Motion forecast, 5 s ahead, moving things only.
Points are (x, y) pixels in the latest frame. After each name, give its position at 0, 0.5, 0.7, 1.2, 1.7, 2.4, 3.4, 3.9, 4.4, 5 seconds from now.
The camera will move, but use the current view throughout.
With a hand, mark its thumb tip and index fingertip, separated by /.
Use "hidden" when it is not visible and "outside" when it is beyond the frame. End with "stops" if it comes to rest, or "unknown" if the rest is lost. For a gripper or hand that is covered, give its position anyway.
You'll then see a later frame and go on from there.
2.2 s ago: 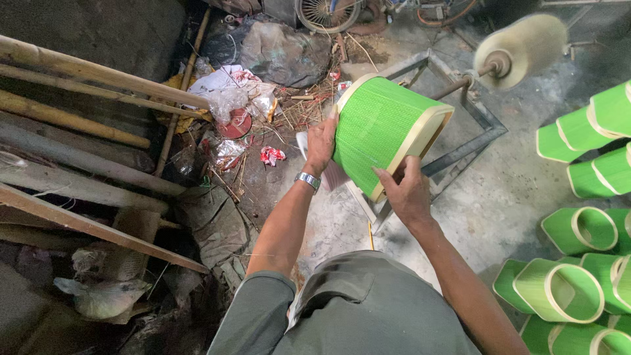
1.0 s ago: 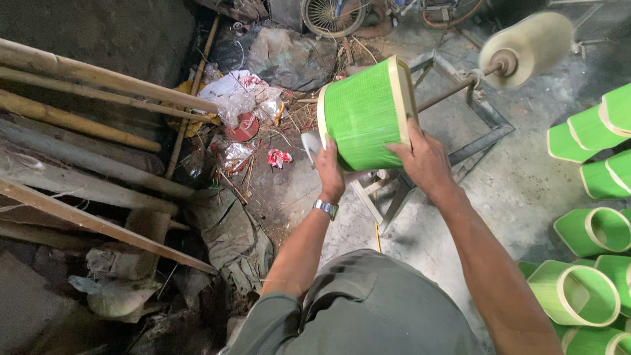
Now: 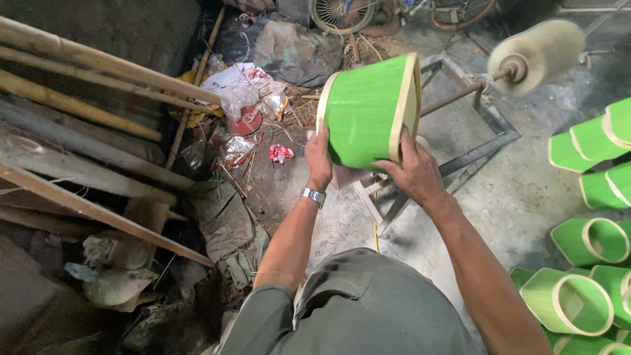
green woven basket with cream rim: (369, 114) (371, 114) (369, 118) (369, 119) (362, 110) (374, 116) (367, 119) (369, 121) (373, 124) (370, 127)
left hand: (323, 129)/(330, 141) (318, 131)/(328, 141) (320, 140)/(325, 138) (320, 132)/(325, 141) (321, 129)/(330, 143) (332, 141)/(341, 144) (325, 140)/(336, 148) (329, 148)/(335, 141) (333, 151)/(339, 143) (330, 143)/(344, 147)
right hand: (379, 165)/(404, 125) (381, 161)/(396, 124) (379, 161)/(391, 124) (377, 165)/(401, 123) (381, 163)/(397, 121) (387, 154)/(409, 115) (390, 155)/(408, 120) (392, 155)/(417, 115) (392, 161)/(415, 121) (388, 161)/(413, 121)

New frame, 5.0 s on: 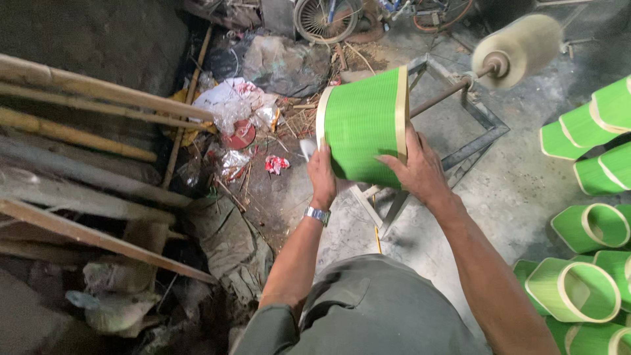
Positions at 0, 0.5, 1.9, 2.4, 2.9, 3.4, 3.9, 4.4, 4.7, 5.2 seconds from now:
green woven basket with cream rim: (364, 127) (364, 128) (385, 116) (386, 125) (374, 130) (373, 128) (373, 127) (368, 130) (365, 128) (371, 125)
left hand: (326, 145)/(340, 148) (325, 142)/(334, 149) (395, 173)/(388, 172) (350, 178)/(353, 170) (360, 184)/(356, 178) (373, 184)/(376, 175) (387, 182)/(388, 178) (376, 185)/(378, 171) (374, 182)/(379, 167) (397, 187)/(397, 170)
right hand: (384, 159)/(406, 119) (391, 158)/(414, 120) (408, 155)/(440, 126) (426, 155)/(434, 126) (415, 149)/(424, 124) (424, 147)/(426, 124) (416, 145)/(423, 112) (402, 154)/(423, 113) (414, 149)/(421, 113) (401, 146)/(405, 114)

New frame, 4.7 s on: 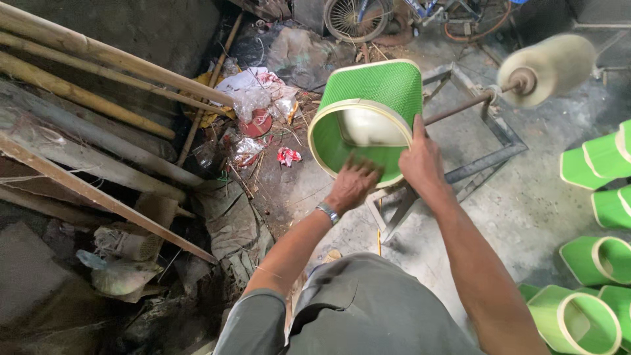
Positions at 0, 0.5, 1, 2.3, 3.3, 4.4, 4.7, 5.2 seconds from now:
left hand: (370, 180)/(377, 166) (393, 187)/(395, 170) (380, 178)/(382, 159) (398, 188)/(400, 178) (387, 191)/(387, 173) (390, 164)/(391, 163) (415, 149)/(417, 149) (369, 187)/(380, 167)
right hand: (411, 149)/(421, 114) (397, 144)/(405, 113) (389, 154)/(409, 113) (399, 153)/(408, 113) (408, 147)/(404, 106) (397, 186)/(416, 145) (384, 173)/(407, 144) (412, 143)/(419, 127)

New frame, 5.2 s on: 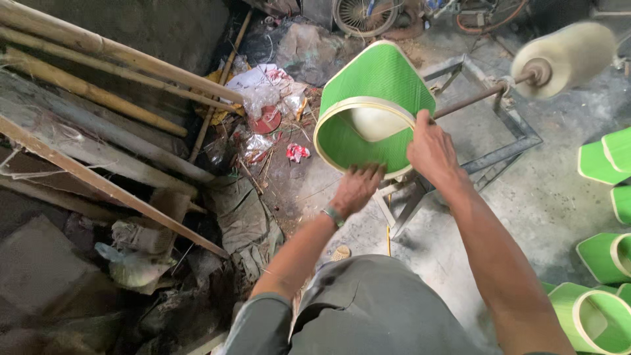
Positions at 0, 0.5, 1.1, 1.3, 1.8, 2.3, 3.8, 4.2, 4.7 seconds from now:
green woven basket with cream rim: (373, 112) (438, 141) (484, 161) (488, 177) (513, 166) (524, 190) outside outside outside
left hand: (373, 181)/(384, 161) (399, 152)/(406, 145) (442, 169)/(454, 162) (451, 181)/(463, 175) (473, 168)/(476, 169) (484, 187)/(494, 185) outside outside outside
right hand: (416, 136)/(422, 119) (531, 196)/(518, 189) (594, 220)/(601, 204) (601, 192)/(581, 192) (578, 243)/(587, 229) outside outside outside outside

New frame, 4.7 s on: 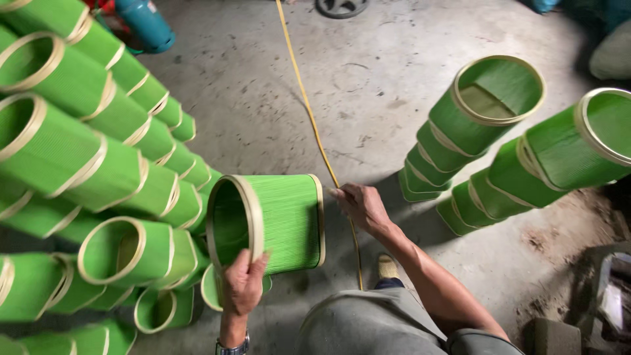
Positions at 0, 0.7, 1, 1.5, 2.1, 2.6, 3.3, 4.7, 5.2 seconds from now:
green woven basket with cream rim: (266, 225) (483, 170) outside outside (624, 132) (609, 137) (609, 137) (521, 160) (558, 158)
left hand: (266, 255)/(264, 263) (390, 242)/(406, 222) (352, 270)/(353, 241) (373, 261)/(369, 239) (396, 263)/(391, 244) (357, 290)/(352, 273) (475, 225)/(504, 184) (502, 202)/(504, 187) (513, 199)/(557, 161)
right hand: (336, 190)/(338, 193) (581, 200)/(583, 178) outside outside outside outside (582, 293)/(602, 299) (578, 266)/(586, 271) (590, 266)/(617, 257)

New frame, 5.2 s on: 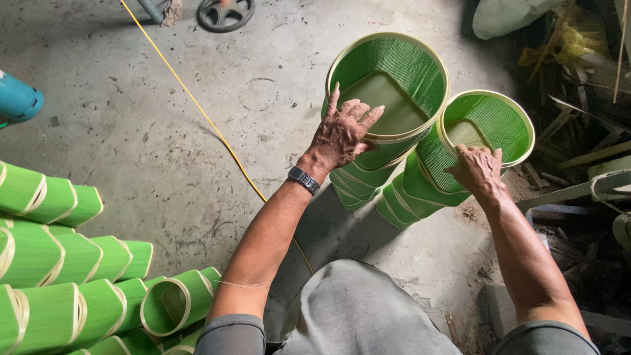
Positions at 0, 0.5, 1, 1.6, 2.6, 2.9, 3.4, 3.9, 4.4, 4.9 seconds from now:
green woven basket with cream rim: (385, 99) (355, 85) (355, 85) hidden hidden hidden hidden hidden hidden hidden
green woven basket with cream rim: (172, 305) (172, 305) (172, 305) (172, 305) (84, 324) (84, 336) outside outside outside hidden
left hand: (366, 149)/(381, 106) (344, 134)/(329, 95) (269, 267)/(273, 253) (240, 328)/(239, 333) (226, 341)/(225, 346) (221, 336)/(219, 342) outside outside outside outside
right hand: (444, 171)/(459, 156) (445, 159)/(458, 151) (344, 235)/(348, 223) (279, 236)/(279, 224) (182, 286)/(153, 280) (185, 290)/(164, 290) (152, 325)/(146, 337) outside outside outside

